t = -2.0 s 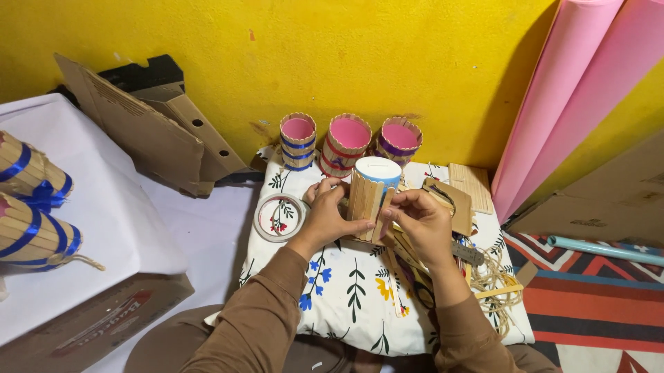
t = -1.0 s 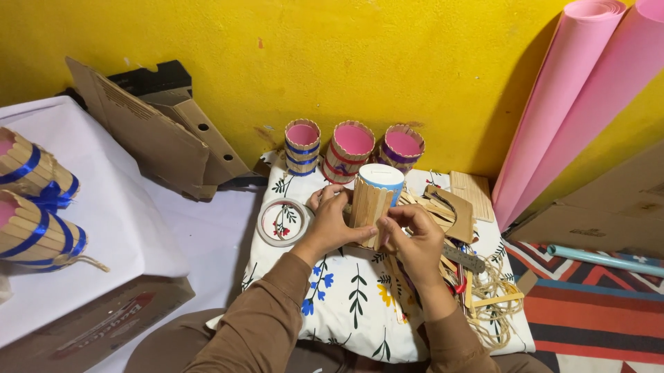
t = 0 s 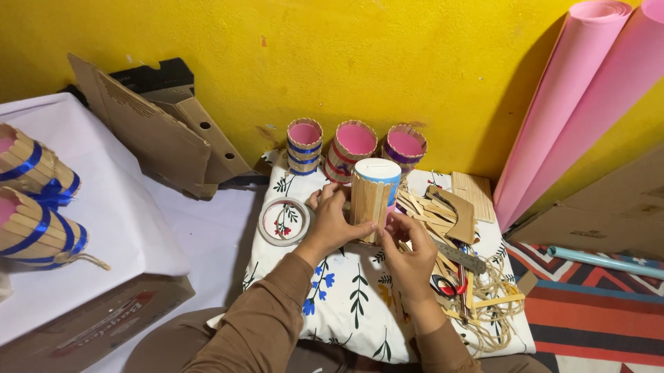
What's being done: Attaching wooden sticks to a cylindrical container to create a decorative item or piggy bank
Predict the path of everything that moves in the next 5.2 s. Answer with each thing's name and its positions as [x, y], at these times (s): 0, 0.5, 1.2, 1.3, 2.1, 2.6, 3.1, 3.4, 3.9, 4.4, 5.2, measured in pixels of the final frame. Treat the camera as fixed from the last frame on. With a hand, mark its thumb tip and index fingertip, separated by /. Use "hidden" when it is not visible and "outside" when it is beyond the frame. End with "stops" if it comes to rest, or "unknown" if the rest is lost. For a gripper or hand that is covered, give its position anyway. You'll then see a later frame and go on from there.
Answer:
wooden craft stick: hidden hidden [426, 231] [437, 233] [386, 250] [401, 225] [389, 218] stops
right hand: [376, 227]/[389, 212] [380, 227]/[389, 218] [446, 226]/[461, 208] [464, 226]/[481, 209] [383, 256]/[386, 235] [402, 221]/[407, 210] [390, 219]/[398, 204] stops

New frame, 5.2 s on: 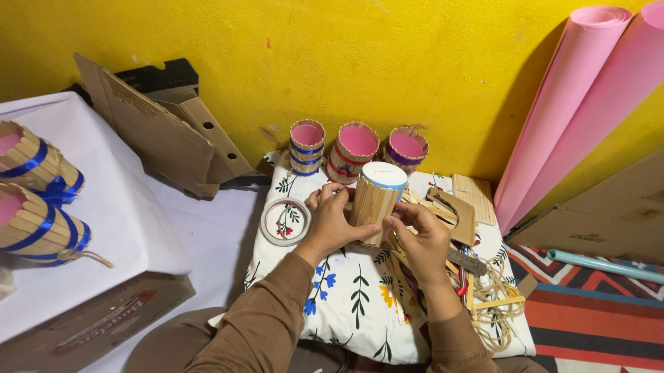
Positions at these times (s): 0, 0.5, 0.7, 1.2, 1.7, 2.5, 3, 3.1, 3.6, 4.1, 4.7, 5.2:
wooden craft stick: hidden hidden hidden hidden hidden hidden hidden hidden hidden [421, 240] [397, 219] [389, 220]
left hand: [373, 232]/[354, 203] [372, 232]/[354, 200] [372, 232]/[354, 200] [372, 234]/[358, 205] [368, 235]/[357, 205] [376, 238]/[359, 182] [373, 237]/[358, 188] [374, 237]/[358, 180] [375, 234]/[351, 177] [376, 227]/[359, 185] [373, 226]/[352, 190] [382, 231]/[360, 188]
right hand: [388, 218]/[400, 204] [387, 219]/[398, 203] [387, 219]/[401, 204] [378, 222]/[420, 181] [376, 226]/[428, 174] [388, 210]/[434, 161] [387, 206]/[446, 165] [386, 206]/[447, 165] [436, 199]/[453, 183] [427, 248]/[428, 243] [401, 212]/[408, 203] [393, 214]/[401, 204]

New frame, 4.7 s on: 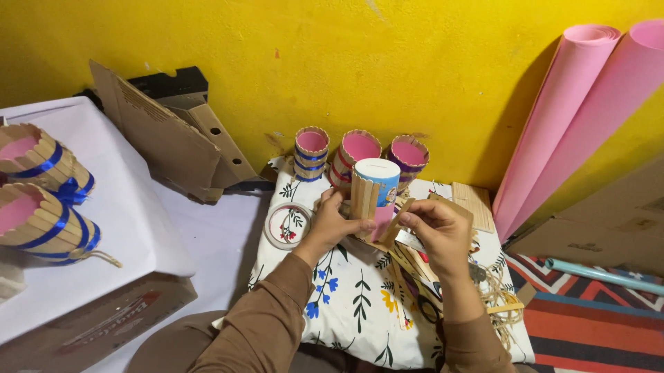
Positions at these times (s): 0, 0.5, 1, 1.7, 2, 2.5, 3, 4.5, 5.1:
wooden craft stick: [396, 222] [388, 223] [387, 222] [384, 218] [384, 218] [381, 217] [376, 210] hidden hidden
right hand: [399, 215]/[406, 206] [392, 217]/[400, 207] [382, 217]/[391, 207] [382, 215]/[392, 207] [374, 216]/[385, 207] [381, 213]/[393, 205] [370, 240]/[419, 178] [379, 229]/[411, 177] [379, 230]/[421, 181]

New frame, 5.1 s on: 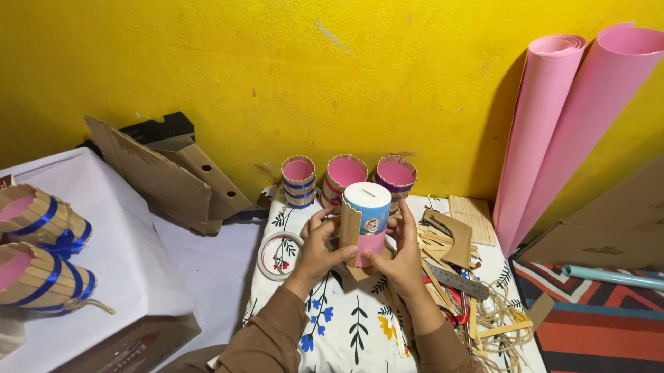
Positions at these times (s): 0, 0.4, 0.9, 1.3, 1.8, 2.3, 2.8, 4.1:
wooden craft stick: hidden hidden hidden [410, 240] [368, 236] [362, 237] [361, 238] [358, 233]
left hand: [358, 254]/[348, 225] [353, 248]/[339, 207] [353, 246]/[331, 199] [356, 245]/[334, 205] [358, 244]/[341, 211] [357, 247]/[341, 215] stops
right hand: [366, 255]/[407, 201] [369, 258]/[402, 199] [431, 260]/[433, 259] [415, 229]/[421, 225] [370, 233]/[379, 222] [354, 236]/[362, 224] [358, 236]/[365, 225] [350, 254]/[392, 202]

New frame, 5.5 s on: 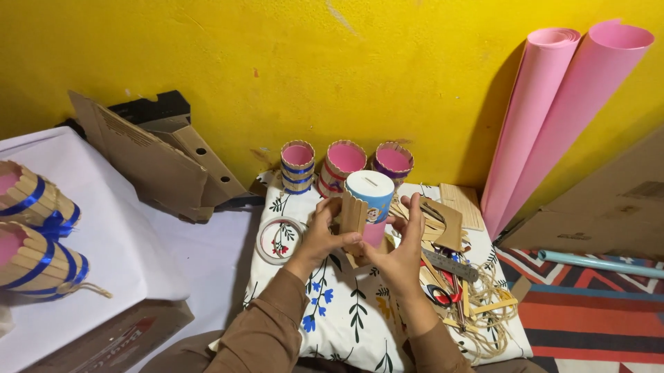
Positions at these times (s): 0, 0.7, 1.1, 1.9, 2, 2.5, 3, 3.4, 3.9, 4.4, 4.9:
wooden craft stick: hidden hidden hidden [384, 221] [377, 221] [369, 223] [369, 223] [368, 223] [364, 219] hidden hidden
right hand: [361, 244]/[419, 195] [396, 234]/[413, 203] [423, 242]/[423, 239] [388, 212]/[396, 197] [383, 213]/[388, 202] [365, 216]/[371, 204] [370, 216]/[378, 206] [371, 217]/[380, 207] [356, 240]/[404, 182] [358, 239]/[404, 179] [364, 240]/[417, 189]

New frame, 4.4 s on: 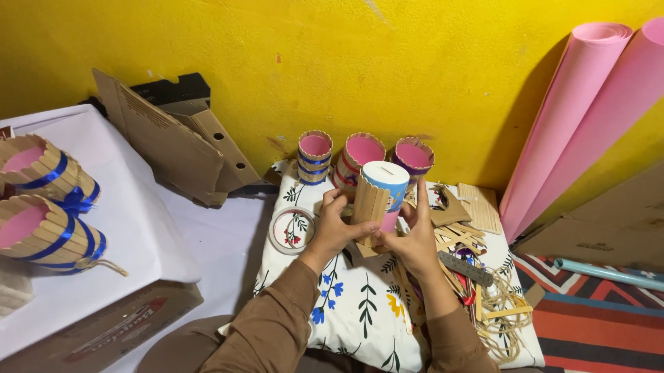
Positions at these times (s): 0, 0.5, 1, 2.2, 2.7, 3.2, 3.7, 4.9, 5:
wooden craft stick: hidden hidden hidden [437, 252] [389, 218] [382, 214] stops
left hand: [378, 230]/[360, 199] [378, 230]/[366, 201] [374, 228]/[361, 201] [371, 222]/[357, 201] [370, 219]/[351, 196] [374, 220]/[355, 191] stops
right hand: [373, 235]/[424, 177] [378, 237]/[436, 188] [375, 244]/[428, 186] [440, 238]/[439, 234] [385, 220]/[394, 210] [378, 216]/[386, 208] stops

